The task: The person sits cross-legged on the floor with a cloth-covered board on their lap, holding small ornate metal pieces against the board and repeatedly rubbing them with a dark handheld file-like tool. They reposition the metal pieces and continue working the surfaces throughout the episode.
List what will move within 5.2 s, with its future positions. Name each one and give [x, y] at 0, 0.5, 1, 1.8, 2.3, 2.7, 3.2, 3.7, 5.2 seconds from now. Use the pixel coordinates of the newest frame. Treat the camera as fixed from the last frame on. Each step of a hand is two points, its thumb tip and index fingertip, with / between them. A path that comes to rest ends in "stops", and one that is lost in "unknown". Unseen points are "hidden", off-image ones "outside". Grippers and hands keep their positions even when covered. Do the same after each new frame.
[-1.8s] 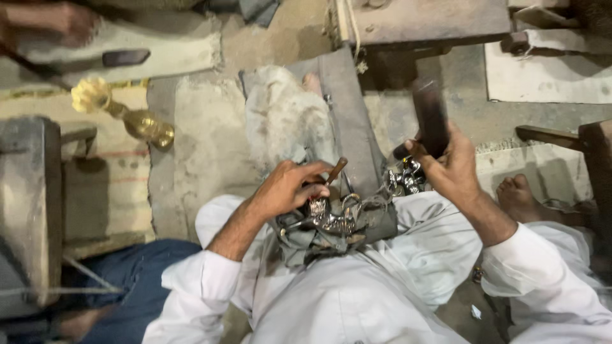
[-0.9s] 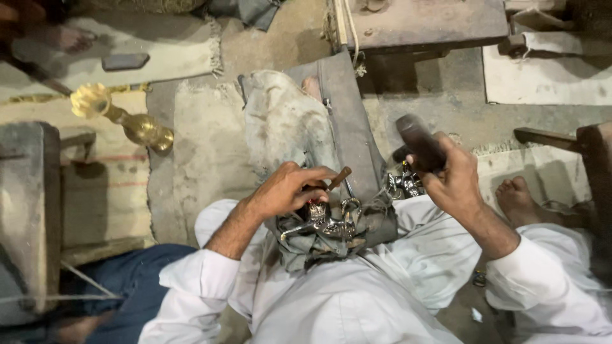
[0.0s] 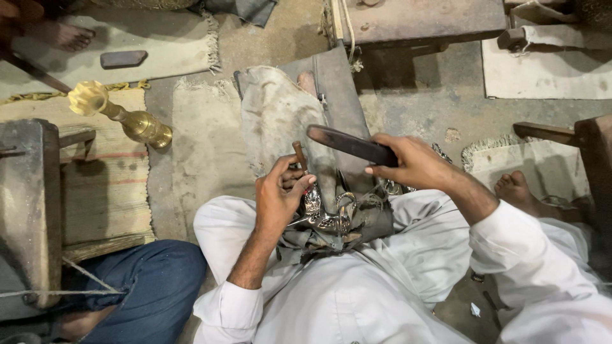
dark flat wooden striking stick: [373, 153] [365, 108] [364, 90] [355, 84] [360, 83] [374, 101] [377, 98] [364, 92] [413, 174]
small rusty brown chisel: [301, 160] [297, 161] [299, 162] [301, 160] [303, 160] [303, 159] [305, 161] [307, 162] [277, 163]
left hand: [311, 178]/[301, 159] [309, 176]/[296, 159] [311, 177]/[296, 161] [312, 178]/[299, 160] [313, 178]/[301, 160] [311, 178]/[302, 157] [312, 180]/[304, 159] [313, 182]/[308, 161] [293, 184]/[285, 162]
right hand: [370, 174]/[371, 149] [361, 121]/[345, 99] [364, 105]/[348, 75] [363, 104]/[357, 80] [366, 105]/[359, 77] [379, 113]/[363, 90] [377, 113]/[364, 89] [369, 108]/[365, 87] [416, 166]/[397, 172]

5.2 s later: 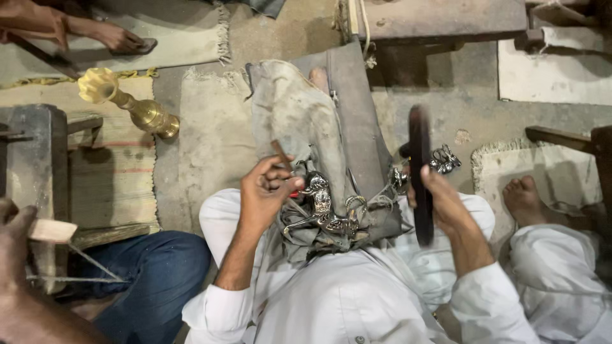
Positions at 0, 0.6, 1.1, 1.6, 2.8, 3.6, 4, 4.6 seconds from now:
dark flat wooden striking stick: [421, 175] [406, 204] [399, 200] [395, 181] [413, 121] [397, 117] [410, 122] [403, 113]
small rusty brown chisel: [284, 159] [314, 152] [342, 164] [296, 177] [305, 179] [308, 175] [307, 180] [313, 176]
left hand: [300, 181]/[292, 158] [319, 176]/[316, 151] [335, 186]/[338, 162] [315, 187]/[299, 182] [316, 186]/[304, 180] [317, 186]/[304, 173] [318, 187]/[305, 172] [321, 187]/[310, 175]
right hand: [424, 167]/[405, 172] [394, 206]/[389, 201] [387, 216]/[384, 200] [379, 195]/[385, 180] [403, 128]/[387, 117] [395, 123]/[385, 104] [406, 129]/[389, 118] [402, 119]/[394, 102]

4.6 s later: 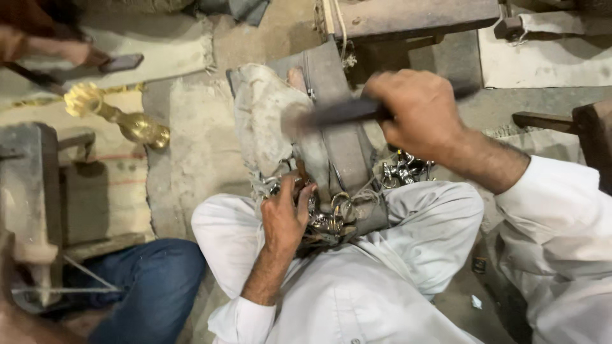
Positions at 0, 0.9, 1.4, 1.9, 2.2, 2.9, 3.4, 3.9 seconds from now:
dark flat wooden striking stick: [382, 106] [378, 115] [400, 128] [385, 166] [392, 164] [410, 152] [414, 153] [410, 148]
small rusty brown chisel: [302, 175] [307, 177] [310, 173] [315, 156] [330, 160] [331, 159] [334, 161] [334, 164]
left hand: [311, 186]/[299, 174] [312, 187]/[301, 168] [315, 188]/[304, 174] [320, 179]/[318, 156] [325, 183]/[325, 159] [327, 181]/[328, 159] stops
right hand: [383, 112]/[373, 96] [387, 121]/[378, 106] [401, 135]/[382, 121] [377, 188]/[378, 169] [387, 182]/[392, 161] [413, 165]/[399, 139] [415, 161]/[404, 139] [408, 162]/[410, 145]

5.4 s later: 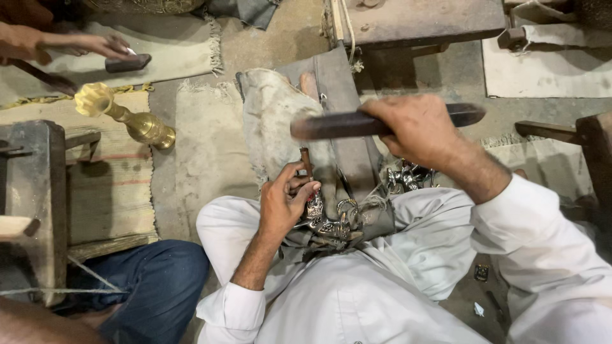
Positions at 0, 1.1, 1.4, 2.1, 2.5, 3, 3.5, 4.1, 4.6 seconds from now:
dark flat wooden striking stick: [387, 121] [397, 113] [402, 139] [417, 251] [416, 250] [415, 250] [412, 248] stops
small rusty brown chisel: [307, 164] [309, 165] [276, 167] [242, 174] [244, 177] [247, 182] stops
small golden-brown chisel: hidden [229, 167] [229, 167] [229, 167] [221, 175] [211, 185] [262, 186] [276, 189] [270, 195]
left hand: [315, 183]/[306, 166] [317, 186]/[309, 168] [292, 181]/[284, 167] [253, 160]/[248, 150] [246, 163]/[238, 156] [217, 181]/[209, 174] [273, 197]/[266, 181] [284, 197]/[283, 185] [278, 192]/[280, 192]
right hand: [381, 131]/[367, 112] [395, 124]/[376, 100] [401, 156]/[381, 133] [387, 221]/[388, 208] [381, 220]/[383, 215] [380, 219]/[385, 211] stops

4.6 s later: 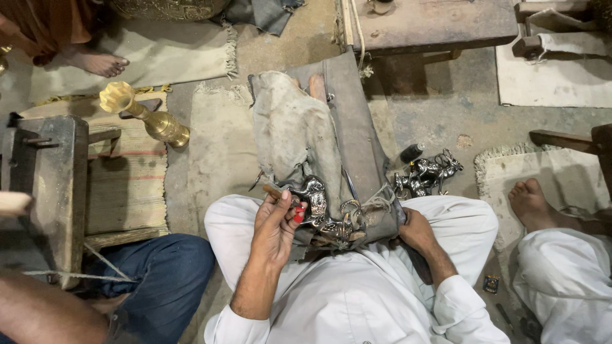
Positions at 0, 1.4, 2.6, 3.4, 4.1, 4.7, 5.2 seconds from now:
dark flat wooden striking stick: [417, 256] [415, 253] [400, 139] [408, 150] [414, 152] [405, 157] [399, 200]
small golden-brown chisel: [276, 194] [271, 180] [319, 180] [322, 180] [318, 181] [300, 170] [339, 190]
left hand: [285, 192]/[287, 192] [287, 193]/[280, 178] [325, 194]/[314, 174] [327, 195]/[319, 175] [323, 195]/[316, 176] [315, 187]/[308, 170] [331, 206]/[344, 184]
right hand: [389, 224]/[390, 212] [390, 222]/[387, 214] [401, 156]/[387, 128] [408, 164]/[390, 139] [414, 165]/[395, 144] [406, 173]/[391, 150] [394, 218]/[397, 193]

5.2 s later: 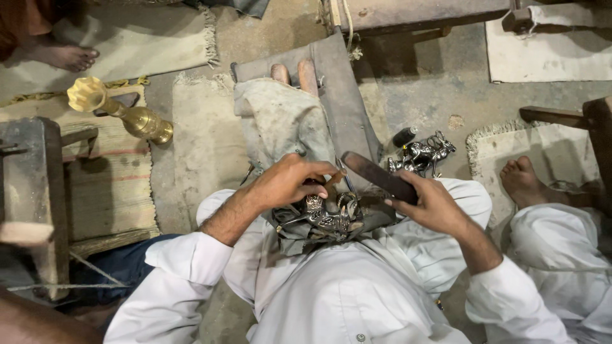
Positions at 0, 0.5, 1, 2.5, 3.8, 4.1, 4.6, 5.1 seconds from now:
dark flat wooden striking stick: [394, 185] [405, 188] [416, 182] [417, 192] [404, 193] [412, 188] [394, 191] [384, 173]
small golden-brown chisel: [334, 181] [337, 180] [340, 180] [337, 182] [341, 177] [339, 176] [302, 157] [305, 167]
left hand: [326, 196]/[338, 173] [330, 195]/[340, 173] [330, 196]/[340, 174] [328, 196]/[340, 171] [332, 195]/[340, 172] [331, 194]/[341, 171] [305, 175]/[303, 151] [311, 182]/[304, 157]
right hand: [390, 203]/[392, 179] [408, 198]/[404, 170] [415, 193]/[417, 166] [416, 205]/[411, 175] [399, 204]/[401, 179] [404, 199]/[414, 178] [387, 211]/[391, 195] [383, 188]/[385, 172]

